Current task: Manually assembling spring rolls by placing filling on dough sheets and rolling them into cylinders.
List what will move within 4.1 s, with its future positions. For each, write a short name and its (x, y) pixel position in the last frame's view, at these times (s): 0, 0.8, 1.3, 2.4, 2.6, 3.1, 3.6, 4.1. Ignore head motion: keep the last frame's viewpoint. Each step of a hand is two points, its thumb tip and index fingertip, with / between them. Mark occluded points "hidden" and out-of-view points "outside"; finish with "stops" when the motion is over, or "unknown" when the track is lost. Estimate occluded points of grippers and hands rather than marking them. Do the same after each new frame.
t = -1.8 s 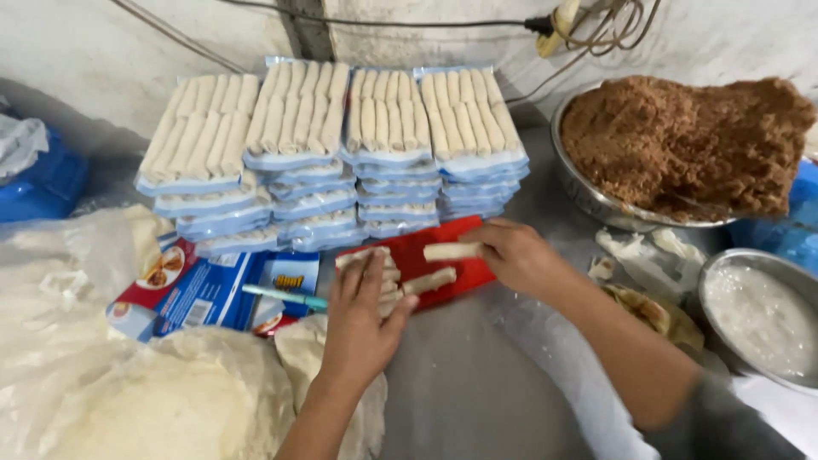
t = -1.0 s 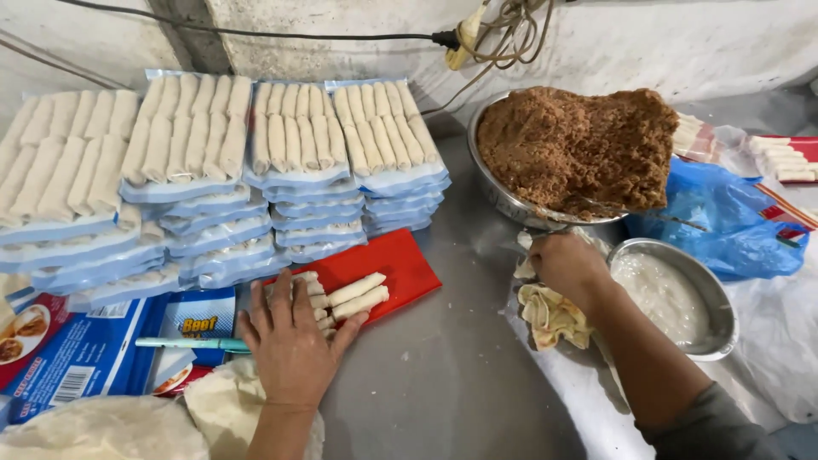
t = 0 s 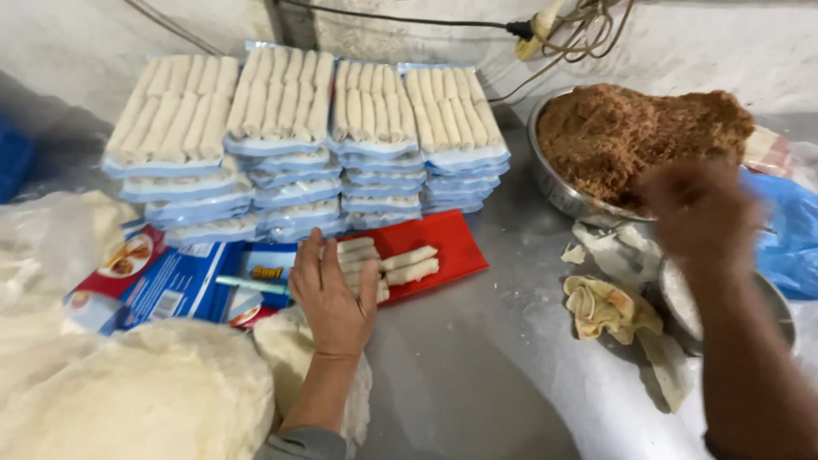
round dough wrapper: (300, 364) (471, 444) outside (475, 368) (482, 374) (471, 397) (477, 406) (463, 407)
left hand: (374, 264)/(336, 241) outside (480, 455)/outside (444, 404)/(440, 383) (451, 409)/(452, 391) (418, 403)/(420, 376) (460, 410)/(459, 375) (412, 384)/(424, 357)
right hand: (661, 176)/(666, 190) (486, 458)/(461, 432) (589, 380)/(573, 375) (466, 399)/(466, 406) (465, 400)/(458, 373) (486, 409)/(468, 388) (478, 421)/(481, 423) (481, 437)/(462, 401)

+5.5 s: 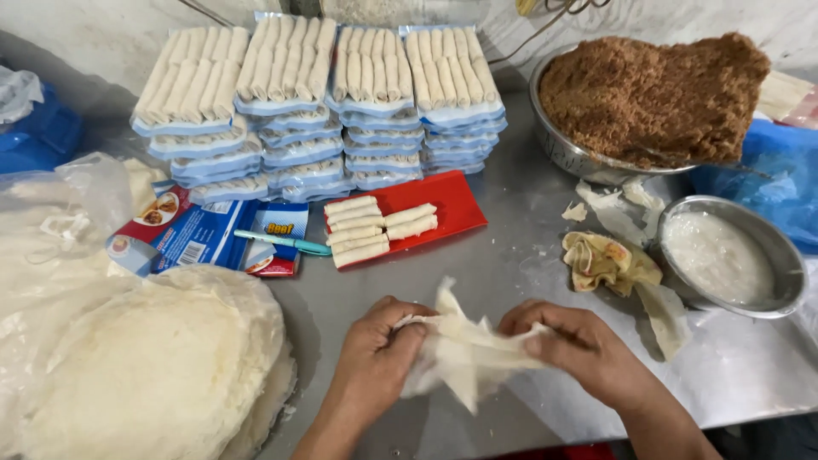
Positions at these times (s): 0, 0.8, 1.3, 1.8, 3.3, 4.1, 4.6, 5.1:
round dough wrapper: (470, 348) (494, 326) (571, 317) (488, 343) (475, 330) stops
torn dough wrapper: hidden (459, 374) (338, 355) (320, 335) stops
left hand: (430, 327)/(443, 325) (450, 314)/(463, 314) (339, 337)/(310, 294) (443, 300)/(433, 255) (461, 391)/(445, 402) stops
right hand: (518, 348)/(503, 337) (506, 320)/(501, 314) (574, 294)/(561, 305) (548, 317)/(546, 286) (501, 297)/(503, 247) (493, 251)/(509, 264) (491, 245)/(506, 255) (525, 241)/(520, 236)

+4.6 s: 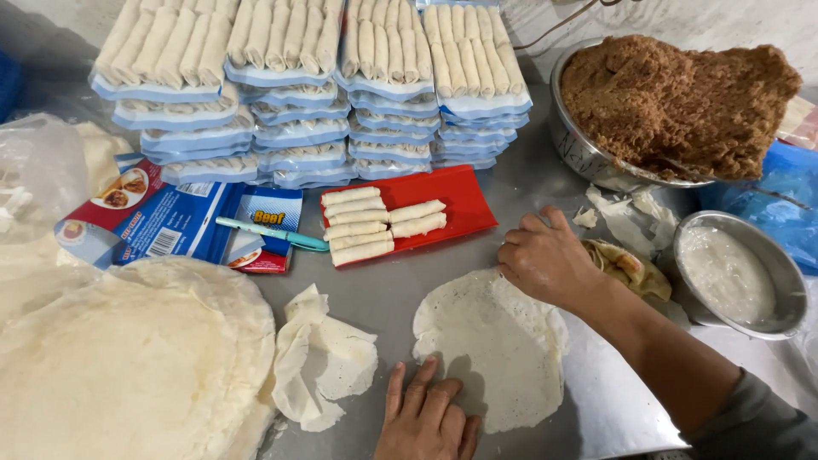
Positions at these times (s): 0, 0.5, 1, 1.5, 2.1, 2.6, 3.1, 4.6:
metal fork: (735, 183) (735, 183) (735, 183) (735, 183) (721, 178) (722, 142) (687, 161) (680, 176)
stained yellow cloth: (629, 272) (629, 272) (597, 270) (603, 275) (619, 280) stops
left hand: (476, 415)/(455, 424) (476, 420)/(454, 424) (475, 415)/(453, 423) (477, 411)/(453, 421) (475, 407)/(463, 408) (452, 396)/(461, 405) (442, 385)/(454, 396) (486, 424)/(467, 418)
right hand: (502, 257)/(517, 268) (537, 254)/(532, 248) (609, 262)/(611, 272) (598, 308)/(594, 260) (726, 203)/(731, 203) (794, 175)/(766, 154) (730, 182)/(695, 167) (707, 178)/(675, 172)

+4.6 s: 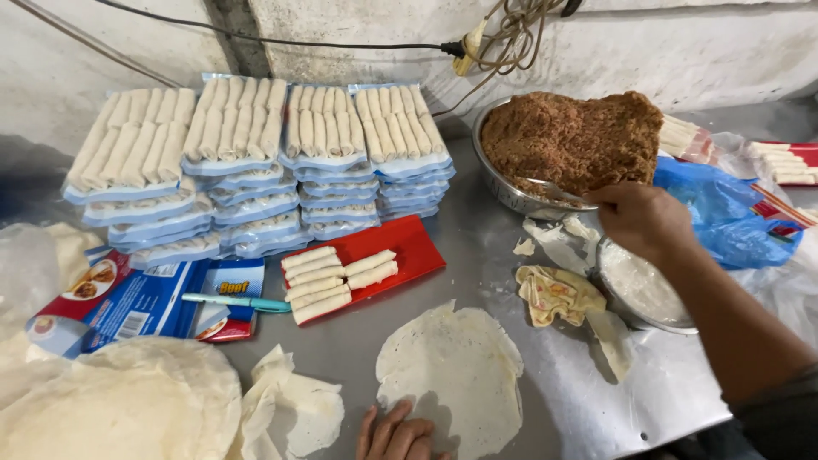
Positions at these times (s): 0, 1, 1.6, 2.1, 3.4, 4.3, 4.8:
round dough wrapper: (449, 378) (449, 378) (449, 378) (451, 379) (446, 344) (450, 335) (438, 394)
metal fork: (583, 199) (505, 378) (604, 188) (624, 192) stops
left hand: (445, 446)/(434, 446) (460, 432)/(430, 365) outside/(417, 412) outside (428, 369)/(428, 341) (393, 369)/(403, 353) outside/(415, 425)
right hand: (603, 198)/(581, 196) (559, 355)/(517, 364) (657, 203)/(640, 207) (516, 263)/(500, 268) (476, 362)/(461, 344) (532, 347)/(507, 342) (487, 441)/(461, 427)

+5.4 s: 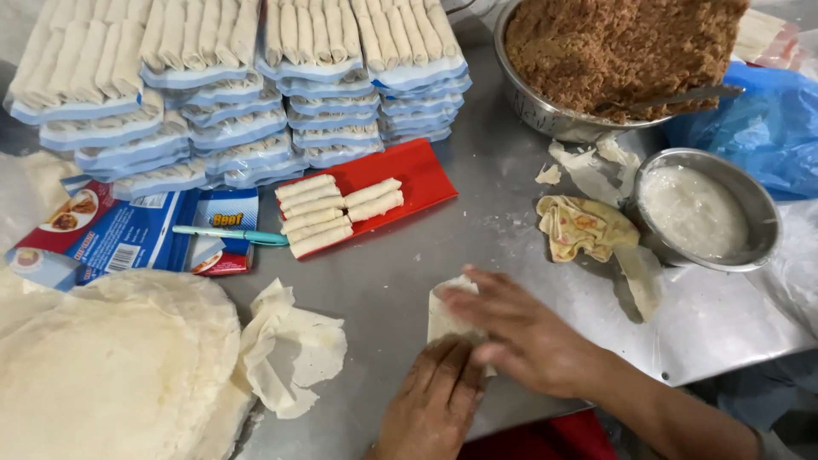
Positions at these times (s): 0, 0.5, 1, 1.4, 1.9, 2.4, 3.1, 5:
round dough wrapper: (450, 319) (452, 327) (448, 326) (447, 321) (447, 300) (450, 264) (397, 254) (363, 176)
left hand: (481, 386)/(478, 355) (468, 390)/(466, 354) (424, 335)/(428, 323) (436, 338)/(433, 329) (436, 300)/(429, 284) (434, 265)/(434, 259) (378, 231)/(391, 257) unknown
right hand: (480, 351)/(449, 311) (468, 324)/(451, 272) (465, 324)/(469, 330) (458, 331)/(462, 328) (454, 290)/(468, 296) (461, 250)/(474, 256) (408, 260)/(389, 231) (409, 321)/(402, 284)

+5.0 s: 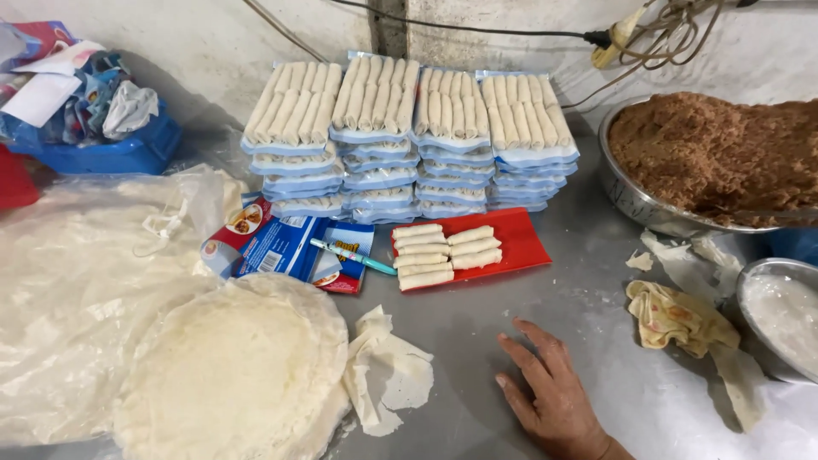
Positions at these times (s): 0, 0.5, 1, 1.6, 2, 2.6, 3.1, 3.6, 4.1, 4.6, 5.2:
torn dough wrapper: (387, 372) (387, 372) (387, 372) (387, 372) (387, 372) (384, 344) (539, 393) (536, 398) (553, 399) outside (553, 392)
teal pen: (354, 257) (354, 257) (337, 251) (340, 249) (358, 244) (369, 255) stops
right hand: (502, 376)/(502, 339) (496, 329)/(491, 302) (431, 290)/(432, 254) (474, 255)/(499, 220) (479, 264)/(490, 240) (505, 339)/(507, 287) (567, 376)/(561, 383) (582, 371)/(569, 367) (579, 386)/(582, 357) (655, 458)/(631, 445) (583, 325)/(581, 317)

